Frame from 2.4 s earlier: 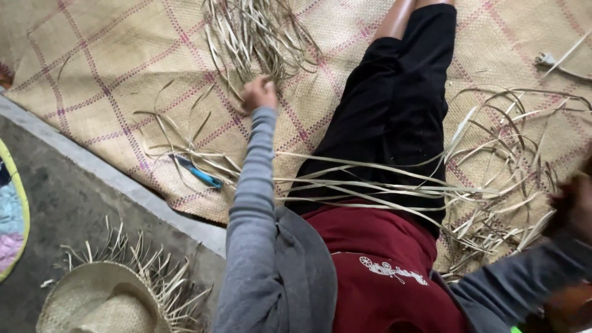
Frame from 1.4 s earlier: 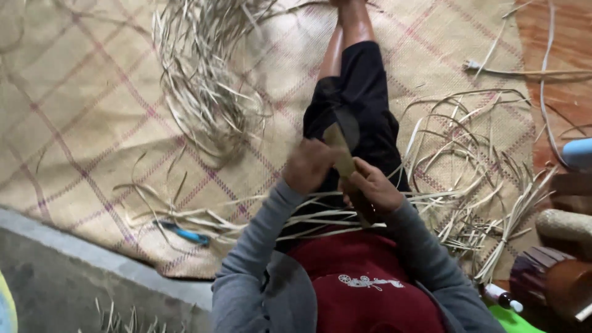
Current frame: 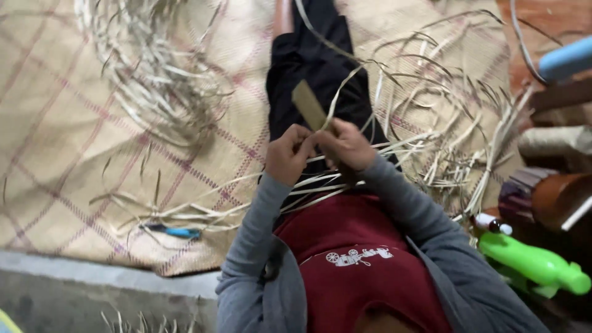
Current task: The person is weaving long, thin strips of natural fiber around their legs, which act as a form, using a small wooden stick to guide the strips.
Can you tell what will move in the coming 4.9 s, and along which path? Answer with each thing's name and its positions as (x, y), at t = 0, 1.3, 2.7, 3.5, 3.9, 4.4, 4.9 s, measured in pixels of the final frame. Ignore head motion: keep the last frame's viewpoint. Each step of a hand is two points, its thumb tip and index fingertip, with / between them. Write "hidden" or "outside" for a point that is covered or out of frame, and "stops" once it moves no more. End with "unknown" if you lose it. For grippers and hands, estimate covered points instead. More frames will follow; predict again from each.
flat wooden stick: (321, 126) (315, 142) (322, 153) (331, 145) (363, 130) (447, 100) (350, 133)
long pale fiber strip: (356, 69) (332, 90) (320, 81) (326, 69) (334, 134) (318, 129) (346, 129)
left hand: (315, 136)/(313, 142) (309, 160)/(308, 157) (312, 159)/(307, 160) (319, 151)/(318, 152) (266, 155)/(261, 153) (192, 158)/(191, 163) (322, 145)/(323, 146)
right hand: (318, 133)/(321, 136) (313, 150)/(317, 159) (318, 150)/(325, 160) (330, 142)/(335, 153) (364, 116)/(362, 135) (449, 102)/(447, 110) (349, 138)/(344, 121)

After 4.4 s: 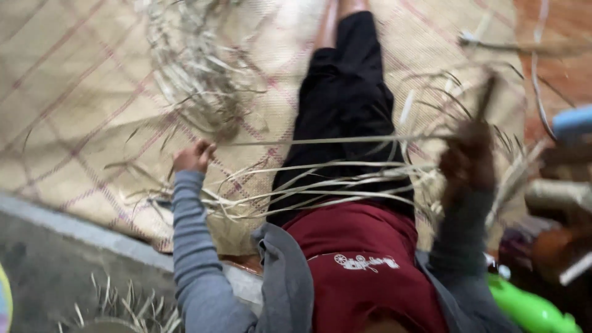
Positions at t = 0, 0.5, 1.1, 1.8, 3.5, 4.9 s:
flat wooden stick: (472, 134) (372, 149) (402, 138) (438, 140) (519, 154) hidden
long pale fiber strip: (342, 140) (369, 144) (406, 130) (395, 140) (387, 135) (376, 139)
left hand: (214, 145)/(212, 150) (344, 154)/(344, 156) (344, 149)/(348, 149) (342, 148)/(345, 147) (248, 154)/(248, 154) (376, 181)/(362, 145)
right hand: (474, 137)/(471, 144) (370, 153)/(368, 137) (395, 135)/(397, 141) (431, 141)/(437, 138) (541, 132)/(541, 125) unknown

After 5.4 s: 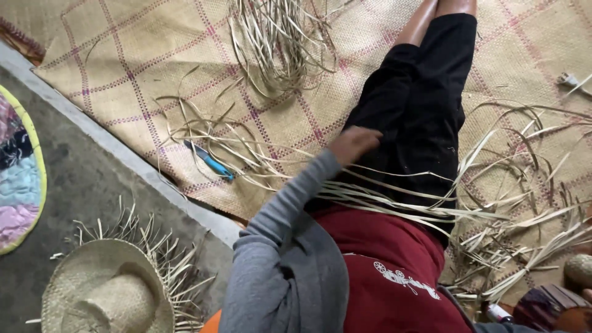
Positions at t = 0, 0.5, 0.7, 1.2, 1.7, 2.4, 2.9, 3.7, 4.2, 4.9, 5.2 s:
flat wooden stick: hidden (577, 226) (582, 180) (436, 146) (412, 153) (420, 131) outside (418, 147) (466, 156) (414, 151) (404, 152)
long pale fiber strip: hidden hidden hidden hidden (339, 11) (393, 75) (481, 123) (463, 151) (422, 137) (474, 138) (474, 138)
left hand: (379, 141)/(383, 132) (326, 96)/(327, 90) (304, 81)/(298, 75) (321, 49)/(321, 48) (323, 41)/(317, 42) (412, 143)/(405, 141) (340, 78)/(333, 78) (413, 152)/(414, 149) (326, 114)/(346, 108) (411, 145)/(413, 145) (405, 140)/(405, 144)

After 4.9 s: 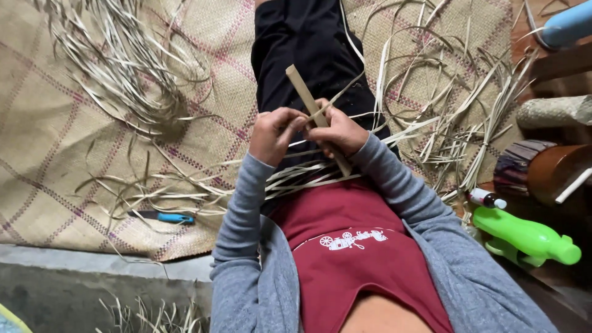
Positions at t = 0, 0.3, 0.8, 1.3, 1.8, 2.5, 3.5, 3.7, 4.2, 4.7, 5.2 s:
flat wooden stick: (317, 118) (313, 120) (334, 114) (373, 94) (330, 116) (376, 100) (323, 114) (428, 78) (354, 95) (366, 97) (322, 127)
long pale fiber strip: (356, 78) (358, 75) (353, 92) (285, 108) (312, 121) (314, 100) (358, 102) (344, 92) (321, 109) (328, 107) (345, 99)
left hand: (305, 120)/(308, 118) (299, 117)/(302, 119) (282, 122)/(281, 125) (165, 134)/(162, 135) (301, 119)/(305, 113) (237, 121)/(231, 121) (307, 132)/(304, 130) (260, 124)/(261, 124) (286, 131)/(286, 133) (285, 131)/(285, 133) (307, 134)/(307, 137)
right hand: (309, 134)/(310, 114) (316, 120)/(307, 118) (328, 105)/(328, 117) (378, 76)/(369, 95) (325, 108)/(330, 119) (378, 77)/(370, 95) (320, 122)/(312, 115) (416, 95)/(425, 69) (345, 102)/(333, 103) (362, 97)/(369, 76) (320, 120)/(321, 130)

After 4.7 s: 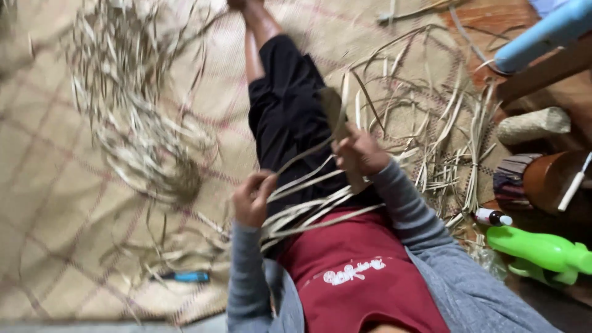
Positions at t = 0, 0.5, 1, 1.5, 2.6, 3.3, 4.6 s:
flat wooden stick: (343, 139) (307, 170) (348, 143) (312, 171) (488, 96) (441, 124) (375, 132)
long pale fiber strip: (310, 152) (330, 140) (269, 182) (324, 140) (365, 141) (341, 150) (307, 162)
left hand: (274, 177)/(274, 179) (294, 177)/(294, 180) (131, 243)/(137, 240) (278, 183)/(280, 172) (260, 195)/(252, 183) (235, 202)/(236, 198) (196, 119)/(193, 121)
right hand: (339, 139)/(343, 121) (303, 164)/(306, 172) (351, 133)/(346, 150) (307, 164)/(312, 172) (484, 87)/(482, 77) (445, 107)/(447, 102) (373, 124)/(366, 119)

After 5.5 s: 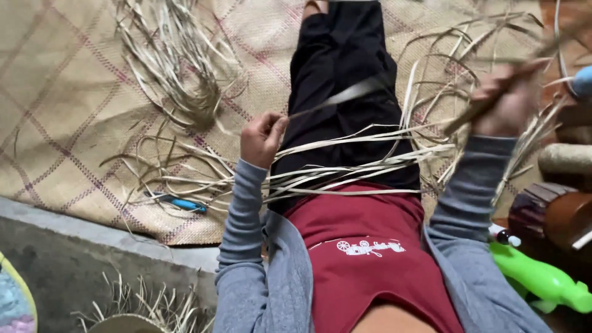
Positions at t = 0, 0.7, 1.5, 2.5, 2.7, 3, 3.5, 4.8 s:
flat wooden stick: (513, 81) (420, 101) (355, 135) (343, 148) (373, 137) (419, 129) (351, 152) (363, 148)
long pale fiber strip: (356, 91) (364, 112) (377, 121) (379, 126) (348, 138) (354, 130) (343, 84) (317, 131)
left hand: (287, 121)/(289, 122) (295, 133)/(295, 133) (325, 140)/(326, 141) (334, 151)/(330, 151) (302, 141)/(299, 141) (228, 136)/(222, 137) (343, 158)/(341, 156) (356, 156)/(353, 149)
right hand: (534, 69)/(517, 73) (421, 93)/(417, 98) (352, 129)/(352, 139) (341, 141)/(344, 152) (368, 127)/(371, 140) (420, 115)/(411, 130) (347, 147)/(349, 154) (358, 144)/(359, 151)

